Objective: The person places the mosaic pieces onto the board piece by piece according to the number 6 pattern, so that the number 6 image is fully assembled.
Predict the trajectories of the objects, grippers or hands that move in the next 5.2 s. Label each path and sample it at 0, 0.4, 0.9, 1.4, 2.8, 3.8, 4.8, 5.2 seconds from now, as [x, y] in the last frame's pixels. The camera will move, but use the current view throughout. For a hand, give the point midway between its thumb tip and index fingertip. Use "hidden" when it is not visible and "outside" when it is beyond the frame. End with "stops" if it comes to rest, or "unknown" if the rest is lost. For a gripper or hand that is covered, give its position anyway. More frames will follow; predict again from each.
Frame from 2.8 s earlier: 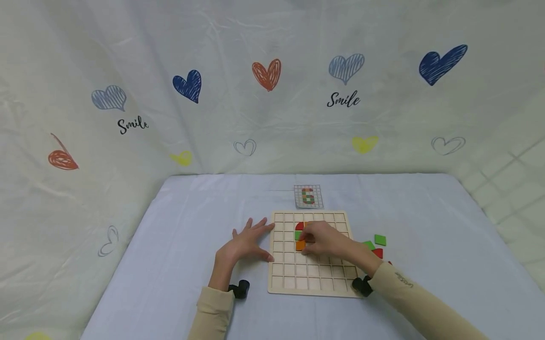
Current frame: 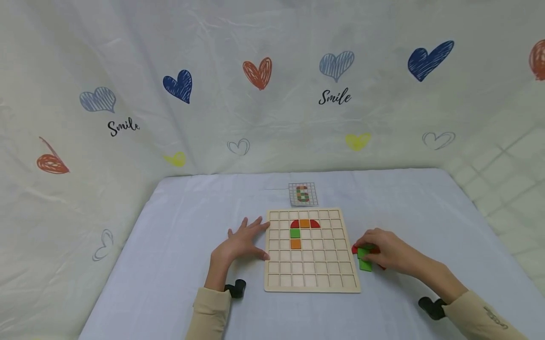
green square tile: [363, 253] [363, 254] [358, 251] [345, 247] [311, 243] stops
right hand: [366, 255] [365, 256] [363, 253] [353, 248] [319, 244] [316, 245] [345, 225] [366, 220]

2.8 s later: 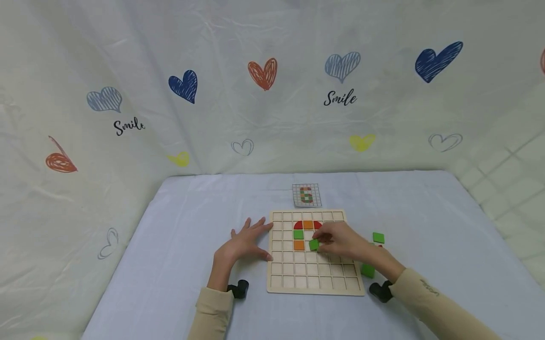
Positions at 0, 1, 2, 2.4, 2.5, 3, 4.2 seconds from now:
right hand: [323, 246] [320, 247] [350, 227] [371, 222] [373, 225] [369, 245] [366, 246]

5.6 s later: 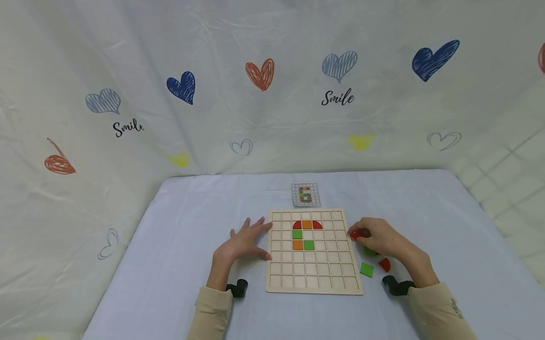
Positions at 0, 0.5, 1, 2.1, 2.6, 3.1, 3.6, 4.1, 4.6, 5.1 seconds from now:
red quarter-circle tile: [354, 235] [350, 233] [340, 234] [322, 243] stops
right hand: [360, 239] [353, 237] [344, 235] [325, 240] [322, 242] [324, 242] [341, 244] [365, 245] [379, 242] [379, 241]

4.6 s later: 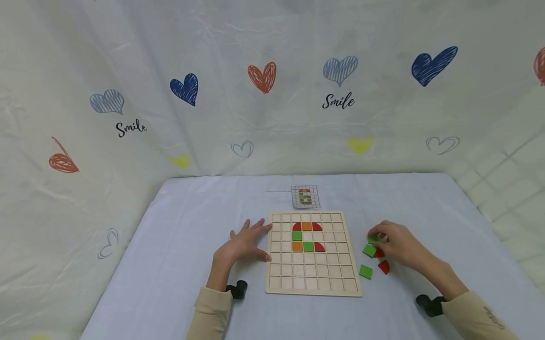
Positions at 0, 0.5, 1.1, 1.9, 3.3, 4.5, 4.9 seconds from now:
green square tile: [373, 239] [373, 239] [372, 239] [352, 237] [330, 254] [321, 257] [321, 257]
right hand: [378, 244] [378, 243] [375, 241] [359, 238] [337, 257] [327, 261] [329, 259]

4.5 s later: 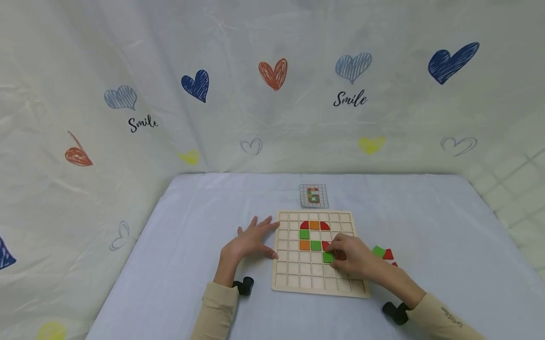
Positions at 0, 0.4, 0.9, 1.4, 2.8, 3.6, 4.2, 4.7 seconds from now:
red quarter-circle tile: [388, 254] [388, 254] hidden hidden [390, 253] [390, 250] [369, 256] [358, 259]
right hand: [335, 261] [337, 259] [355, 252] [376, 251] [396, 256] [394, 256] [376, 257] [366, 259]

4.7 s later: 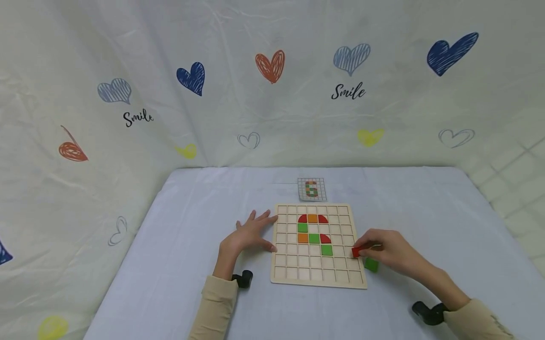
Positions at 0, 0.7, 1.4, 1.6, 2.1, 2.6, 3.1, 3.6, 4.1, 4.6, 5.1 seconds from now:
red quarter-circle tile: [356, 252] [336, 258] [327, 261] stops
right hand: [363, 252] [345, 260] [335, 262] [335, 262] [333, 263] [348, 259] [370, 247] [381, 244] [381, 245] [375, 245] [375, 246]

